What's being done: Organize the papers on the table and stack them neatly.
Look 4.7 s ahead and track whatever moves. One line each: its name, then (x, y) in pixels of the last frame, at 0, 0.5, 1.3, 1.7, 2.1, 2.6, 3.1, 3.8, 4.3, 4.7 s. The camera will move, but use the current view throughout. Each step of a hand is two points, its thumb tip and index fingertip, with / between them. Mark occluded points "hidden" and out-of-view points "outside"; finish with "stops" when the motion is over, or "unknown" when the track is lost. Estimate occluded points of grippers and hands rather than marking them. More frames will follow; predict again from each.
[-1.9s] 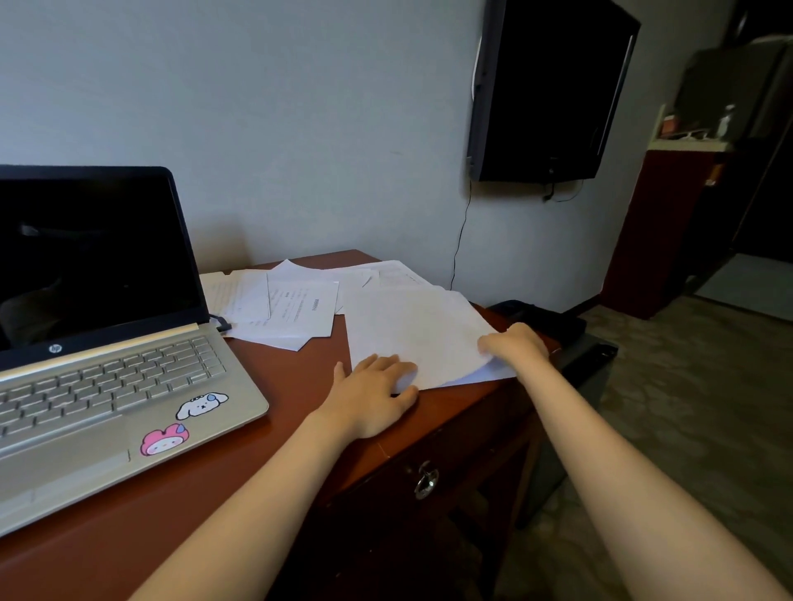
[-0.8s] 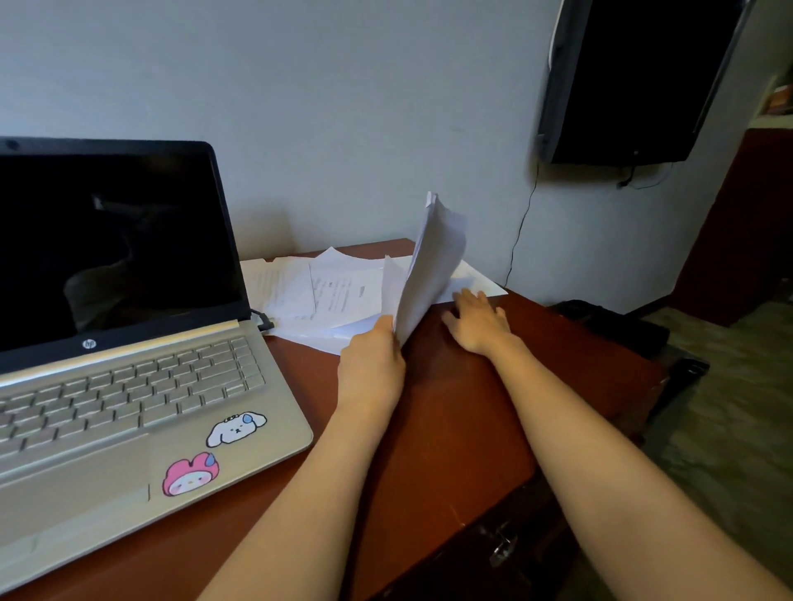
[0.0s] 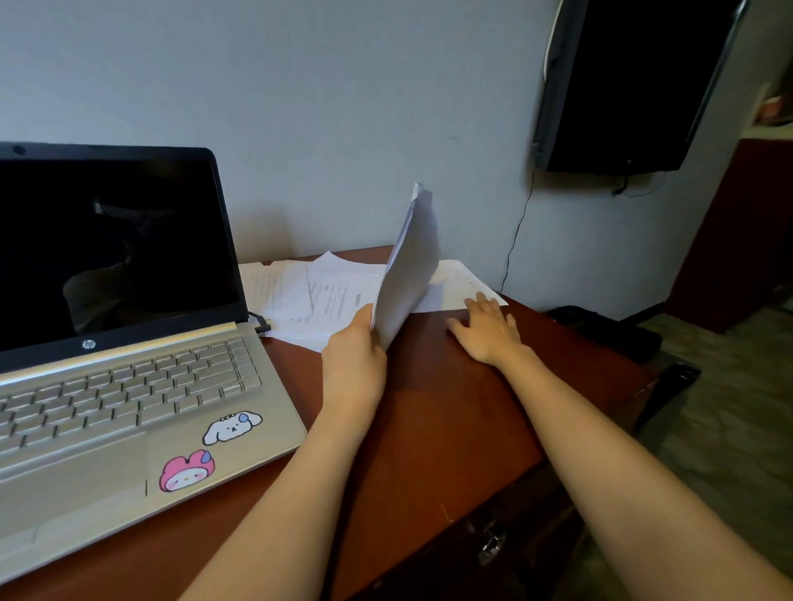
stack of blank white papers: (406, 266) (372, 262) (374, 289) (377, 262) (433, 264) (486, 337) (529, 354) (547, 282) (498, 216) (471, 229)
printed form sheet with red mark: (455, 286) (439, 288) (448, 286) (443, 295) (481, 375) (518, 471) (452, 430) (534, 483) (462, 374) hidden
left hand: (365, 324)/(372, 307) (345, 321)/(351, 334) (350, 332)/(357, 349) (356, 318)/(363, 334) (392, 318)/(399, 325) (437, 375)/(447, 352) (521, 425)/(508, 381) (399, 250)/(345, 224) (354, 167)/(346, 170) (349, 186)/(346, 171)
right hand: (448, 318)/(467, 296) (449, 312)/(470, 322) (469, 299)/(493, 296) (479, 310)/(478, 305) (476, 410)/(455, 381) (521, 387)/(523, 387) (567, 398)/(566, 385) (657, 334)/(660, 315) (604, 271)/(616, 254) (604, 252)/(599, 241)

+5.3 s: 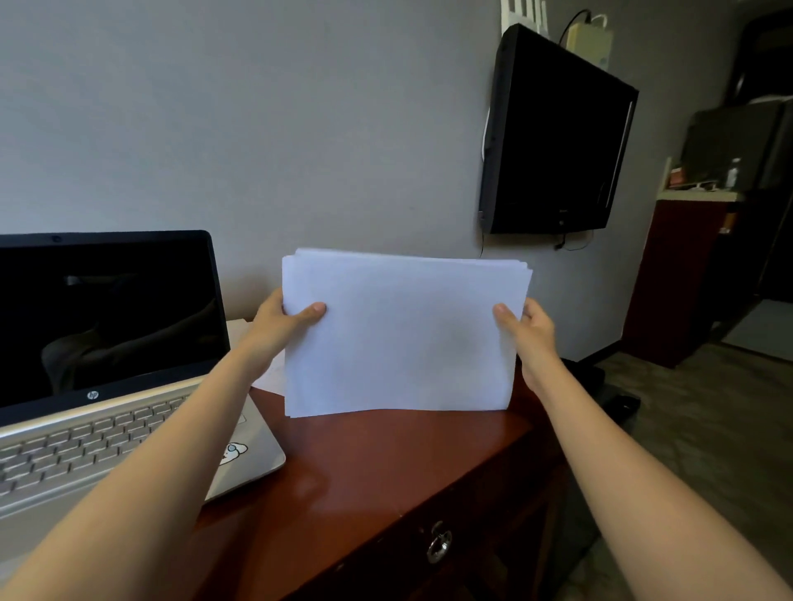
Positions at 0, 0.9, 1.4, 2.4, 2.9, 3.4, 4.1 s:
stack of blank white papers: (403, 332) (401, 328) (394, 327) (83, 306) outside hidden hidden
left hand: (323, 300)/(314, 285) (314, 305)/(314, 293) (309, 335)/(308, 327) (28, 373)/(27, 362) outside unknown
right hand: (498, 307)/(500, 298) (482, 320)/(482, 311) (469, 335)/(471, 329) (203, 337)/(207, 329) outside outside outside

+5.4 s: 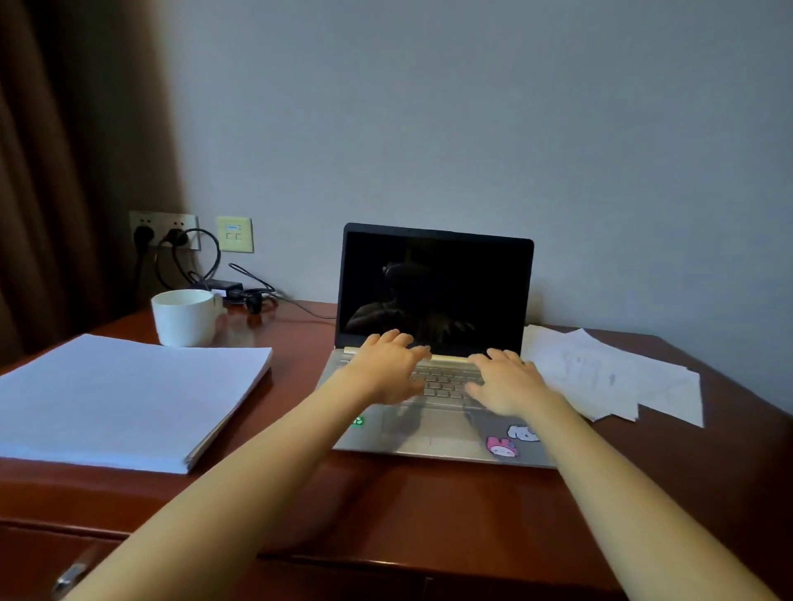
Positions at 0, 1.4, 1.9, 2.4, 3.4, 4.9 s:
stack of printed documents with title and red stamp: (607, 374) (620, 368) (643, 384) (666, 403) (677, 419) (670, 413)
left hand: (427, 376)/(431, 343) (574, 412)/(574, 405) (589, 406)/(594, 402) (621, 424)/(631, 433) (642, 446)/(674, 462) (588, 427)/(635, 420)
right hand: (464, 379)/(467, 351) (650, 408)/(667, 402) (677, 421)/(688, 444) (742, 430)/(743, 433) (762, 462)/(779, 444) (737, 434)/(750, 442)

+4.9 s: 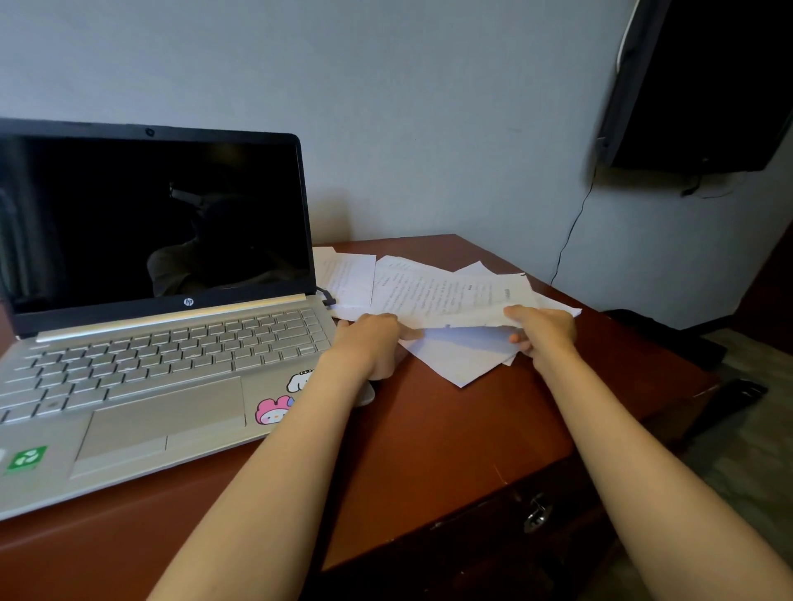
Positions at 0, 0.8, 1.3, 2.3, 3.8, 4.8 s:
stack of printed documents with title and red stamp: (452, 310) (459, 312) (445, 305) (450, 288) (526, 354) (515, 273)
left hand: (383, 346)/(427, 324) (480, 374)/(482, 327) (411, 339)/(429, 317) (382, 325)/(403, 312) (397, 333)/(401, 314) (410, 245)/(401, 229)
right hand: (505, 312)/(514, 316) (550, 297)/(570, 296) (513, 307)/(545, 305) (464, 351)/(457, 337) (636, 381)/(644, 371) (636, 279)/(631, 265)

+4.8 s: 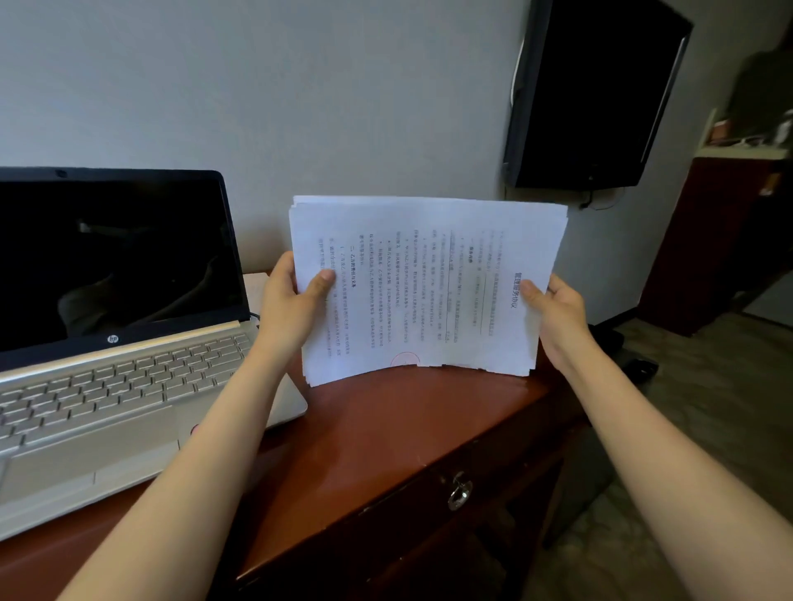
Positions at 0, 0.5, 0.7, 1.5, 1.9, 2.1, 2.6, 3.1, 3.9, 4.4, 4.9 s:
stack of printed documents with title and red stamp: (424, 285) (423, 281) (426, 286) (412, 280) (352, 249) (281, 242) outside hidden hidden hidden hidden
left hand: (330, 267)/(321, 253) (330, 274)/(310, 259) (342, 298)/(327, 282) (320, 304)/(319, 291) (236, 296)/(233, 289) (205, 297)/(199, 290) outside outside unknown
right hand: (521, 282)/(517, 271) (509, 283)/(508, 269) (503, 314)/(502, 300) (493, 303)/(490, 294) (436, 290)/(437, 284) (373, 289)/(374, 280) (174, 309)/(177, 294) outside outside outside outside

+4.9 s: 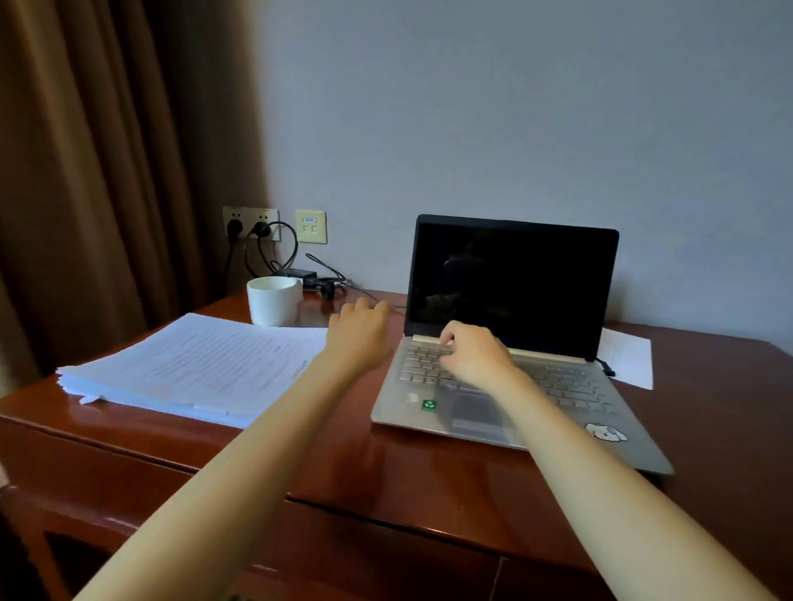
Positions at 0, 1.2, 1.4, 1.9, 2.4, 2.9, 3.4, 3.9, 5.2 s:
stack of printed text pages: (626, 357) (623, 356) (616, 355) (638, 365) (668, 371) (627, 348) (629, 341) (645, 339) outside
left hand: (379, 332)/(384, 301) (620, 347)/(600, 346) (613, 357)/(589, 352) (613, 352)/(592, 347) (686, 398)/(673, 356) (635, 362)/(629, 350) (632, 368)/(623, 351) (643, 347)/(641, 342) (687, 302)/(679, 293)
right hand: (443, 354)/(438, 338) (617, 348)/(611, 335) (595, 370)/(583, 338) (639, 360)/(628, 350) (738, 380)/(763, 372) (698, 357)/(707, 352) (658, 352)/(656, 351) (681, 335)/(680, 342) outside

